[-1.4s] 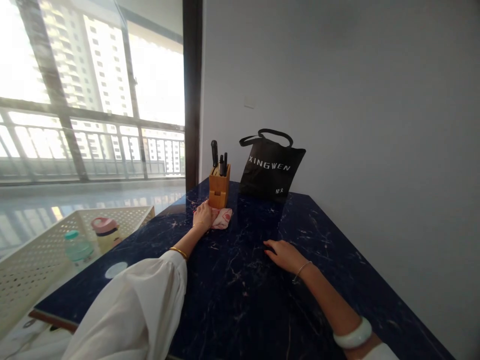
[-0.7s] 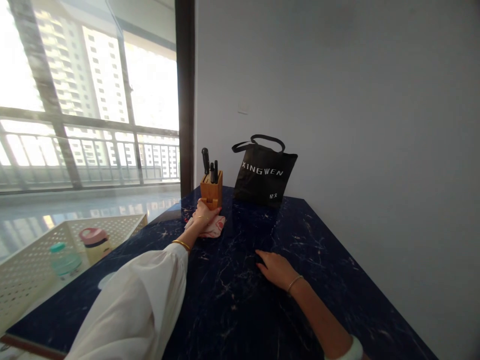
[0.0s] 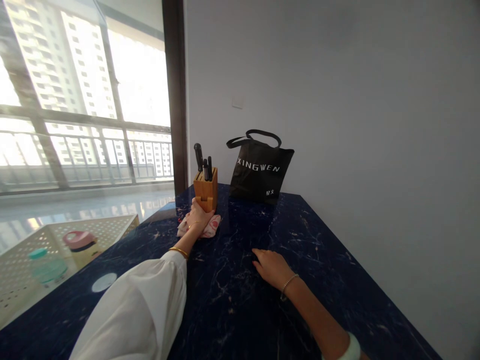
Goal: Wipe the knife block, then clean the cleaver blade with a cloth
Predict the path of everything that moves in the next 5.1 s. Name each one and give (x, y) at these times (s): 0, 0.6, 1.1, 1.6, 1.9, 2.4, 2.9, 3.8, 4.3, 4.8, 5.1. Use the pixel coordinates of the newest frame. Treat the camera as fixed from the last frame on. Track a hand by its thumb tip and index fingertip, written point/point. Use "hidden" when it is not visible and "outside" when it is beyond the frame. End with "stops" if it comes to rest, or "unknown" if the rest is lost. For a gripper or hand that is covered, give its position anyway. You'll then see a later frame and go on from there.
wooden knife block: (206, 190) (207, 192) (214, 193) (243, 198) (251, 201) (253, 201) stops
pink patterned cloth: (205, 226) (205, 226) (214, 230) (233, 235) (232, 235) (233, 234) (240, 234) stops
black-handled cleaver: (199, 158) (199, 159) (208, 160) (240, 165) (247, 168) (250, 167) stops
left hand: (216, 212)/(198, 201) (214, 211)/(199, 201) (223, 214)/(205, 203) (250, 219)/(232, 207) (256, 222)/(238, 206) (257, 221)/(241, 205) (256, 221)/(244, 205) (218, 242)/(221, 230) (217, 242)/(222, 229) stops
right hand: (255, 261)/(251, 252) (260, 258)/(251, 251) (264, 260)/(252, 249) (261, 260)/(255, 254) (261, 259)/(256, 255) (259, 257)/(256, 254) (260, 258)/(254, 254) (263, 266)/(251, 249) (264, 262)/(252, 248) (263, 260)/(252, 250) (261, 258)/(251, 250)

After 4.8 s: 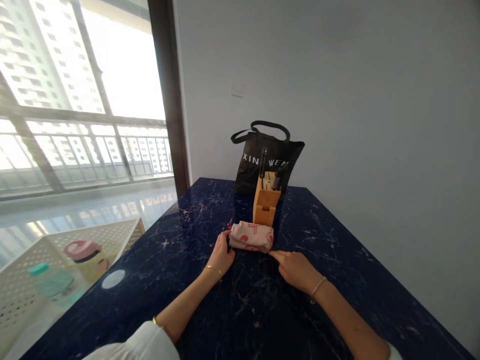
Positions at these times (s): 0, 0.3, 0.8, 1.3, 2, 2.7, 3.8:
left hand: (229, 250)/(233, 232) (229, 250)/(232, 232) (231, 252)/(232, 230) (233, 232)/(226, 225) (236, 234)/(232, 226) (240, 238)/(235, 230) (247, 243)/(246, 242)
right hand: (282, 265)/(268, 253) (280, 263)/(267, 254) (278, 266)/(269, 259) (283, 267)/(271, 260) (281, 260)/(275, 257) (289, 256)/(276, 252) (275, 216)/(286, 206)

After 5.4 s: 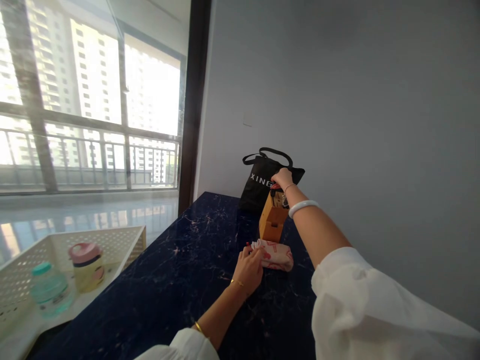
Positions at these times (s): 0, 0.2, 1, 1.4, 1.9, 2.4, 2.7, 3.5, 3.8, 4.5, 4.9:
pink patterned cloth: (275, 255) (275, 255) (275, 255) (275, 255) (268, 253) (296, 262) (301, 265) (312, 269) (325, 267) (311, 280) (310, 281)
black-handled cleaver: hidden (281, 178) (238, 229) (233, 241) (232, 240) (235, 241) (233, 240) (240, 240) (241, 258) (270, 246) (269, 246)
left hand: (258, 264)/(267, 252) (256, 265)/(265, 252) (226, 231)/(245, 237) (238, 248)/(242, 247) (240, 250)/(240, 249) (242, 251)/(243, 249) (241, 251)/(243, 250) (225, 268)/(229, 263) (223, 278)/(228, 275) (253, 274)/(255, 272) (254, 274)/(255, 270)

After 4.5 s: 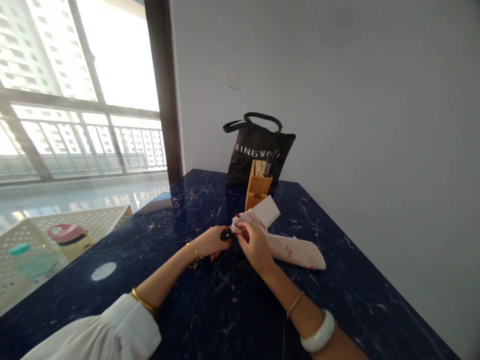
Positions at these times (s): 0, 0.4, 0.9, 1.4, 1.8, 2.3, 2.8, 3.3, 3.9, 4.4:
pink patterned cloth: (283, 248) (281, 249) (281, 249) (283, 246) (285, 250) (287, 251) (300, 249) (293, 255) (290, 264) (298, 265)
black-handled cleaver: (252, 217) (250, 217) (253, 219) (254, 216) (254, 218) (256, 219) (248, 232) (256, 222) (255, 220) (252, 224)
right hand: (239, 233)/(235, 226) (239, 234)/(233, 232) (240, 233)/(233, 228) (240, 230)/(234, 224) (240, 240)/(236, 226) (242, 231)/(236, 225) (270, 218)/(268, 207) (249, 233)/(244, 230) (240, 236)/(237, 237) (250, 240)/(243, 237)

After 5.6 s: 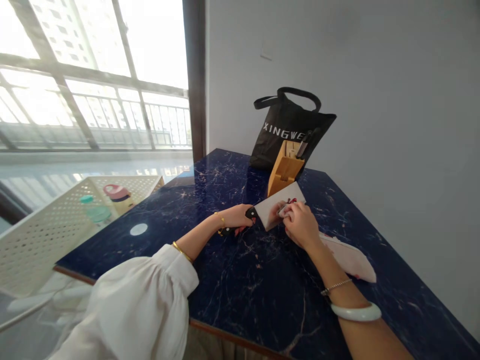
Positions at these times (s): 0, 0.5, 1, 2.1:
pink patterned cloth: (337, 252) (338, 256) (326, 253) (314, 252)
black-handled cleaver: (274, 208) (271, 209) (263, 210) (257, 210)
left hand: (250, 225)/(255, 221) (249, 226)/(253, 223) (249, 226)/(248, 227) (247, 225)/(243, 229)
right hand: (289, 216)/(286, 212) (286, 217)/(286, 213) (284, 219)/(285, 214) (272, 212)/(269, 195)

